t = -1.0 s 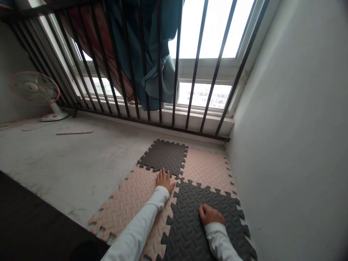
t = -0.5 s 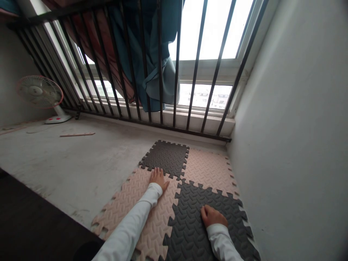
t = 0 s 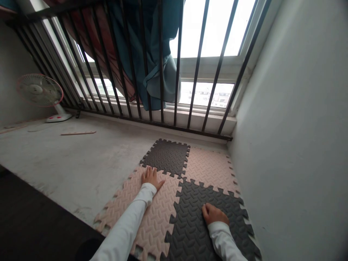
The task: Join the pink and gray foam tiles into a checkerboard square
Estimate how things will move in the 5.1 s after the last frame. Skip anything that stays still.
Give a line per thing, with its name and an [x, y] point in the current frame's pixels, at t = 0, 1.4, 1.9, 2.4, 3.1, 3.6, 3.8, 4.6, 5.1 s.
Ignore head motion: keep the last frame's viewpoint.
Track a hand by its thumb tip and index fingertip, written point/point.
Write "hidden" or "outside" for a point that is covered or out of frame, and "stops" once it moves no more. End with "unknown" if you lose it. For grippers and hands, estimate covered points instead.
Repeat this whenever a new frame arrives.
pink foam tile: [138, 206] [138, 206] [138, 206] [138, 206] [138, 206] [138, 206] [138, 206] [138, 211] [140, 213]
left hand: [163, 180]/[155, 169] [164, 192]/[153, 177] [163, 192]/[153, 177] [163, 192]/[153, 177] [163, 193]/[154, 177] [164, 191]/[153, 176] [163, 191]/[156, 178] [140, 250]/[142, 238] [134, 244]/[137, 240]
right hand: [205, 205]/[205, 212] [187, 177]/[185, 166] [188, 158]/[188, 158] [190, 150]/[191, 151] [198, 160]/[198, 155] [214, 223]/[223, 237] [213, 221]/[222, 234] [223, 252]/outside [236, 258]/outside

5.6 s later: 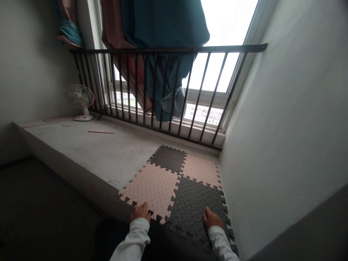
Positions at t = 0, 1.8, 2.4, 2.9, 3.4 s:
pink foam tile: [152, 188] hidden hidden [111, 162] [132, 187]
gray foam tile: [168, 158] hidden [136, 184] [136, 191] hidden
right hand: [206, 212]/[204, 213] [162, 205]/[160, 213] [155, 192]/[155, 194] [158, 204]/[159, 198] [201, 205]/[203, 200]

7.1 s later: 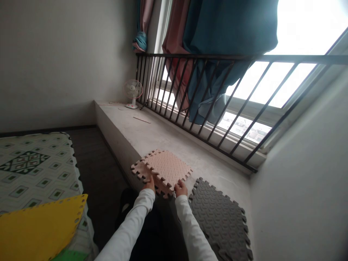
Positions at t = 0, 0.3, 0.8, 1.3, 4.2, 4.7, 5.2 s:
pink foam tile: [167, 169] [163, 170] [161, 171] [161, 169] [154, 143] stops
gray foam tile: [219, 216] [219, 216] [219, 216] [219, 216] [168, 173] [164, 171] [162, 171]
right hand: [175, 183]/[177, 179] [174, 189]/[174, 183] [176, 190]/[175, 184] [171, 189]/[170, 184] [175, 193]/[179, 191] [173, 192]/[175, 187] [171, 194]/[173, 188]

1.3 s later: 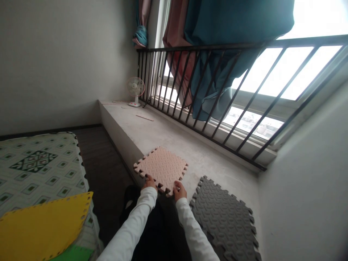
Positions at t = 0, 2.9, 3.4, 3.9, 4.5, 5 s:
pink foam tile: [163, 168] [153, 142] stops
gray foam tile: [224, 219] [170, 172] [166, 169] [164, 169] stops
left hand: [155, 187]/[149, 176] [156, 185]/[153, 172] [155, 185]/[153, 177] [157, 187]/[153, 175] [157, 185]/[154, 181] [156, 185]/[154, 182]
right hand: [174, 187]/[173, 182] [178, 192]/[182, 189] [176, 191]/[178, 186] [174, 192]/[176, 186] [172, 192]/[174, 186] [170, 191]/[170, 193]

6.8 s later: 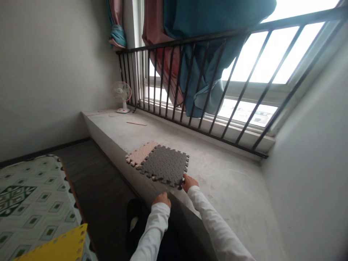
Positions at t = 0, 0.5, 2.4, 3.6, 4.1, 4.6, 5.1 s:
pink foam tile: [143, 154] [143, 154] hidden [217, 191] [210, 190] [208, 187] [208, 185]
gray foam tile: [166, 164] [237, 219] [233, 212] [238, 217] [245, 222] [242, 219] [239, 217]
right hand: [183, 184]/[182, 178] [279, 260]/[265, 241] [246, 232]/[242, 212] [247, 233]/[242, 212] stops

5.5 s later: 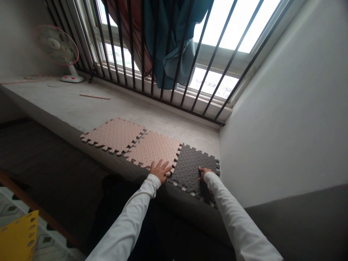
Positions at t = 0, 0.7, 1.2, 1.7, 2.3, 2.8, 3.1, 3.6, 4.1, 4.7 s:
left hand: [168, 175]/[172, 167] [164, 174]/[170, 168] [163, 174]/[169, 168] [163, 175]/[169, 168] [166, 174]/[169, 169] [171, 157]/[174, 155] [175, 152]/[177, 151] [176, 151]/[179, 152] [177, 157]/[178, 152] [180, 154]/[180, 150]

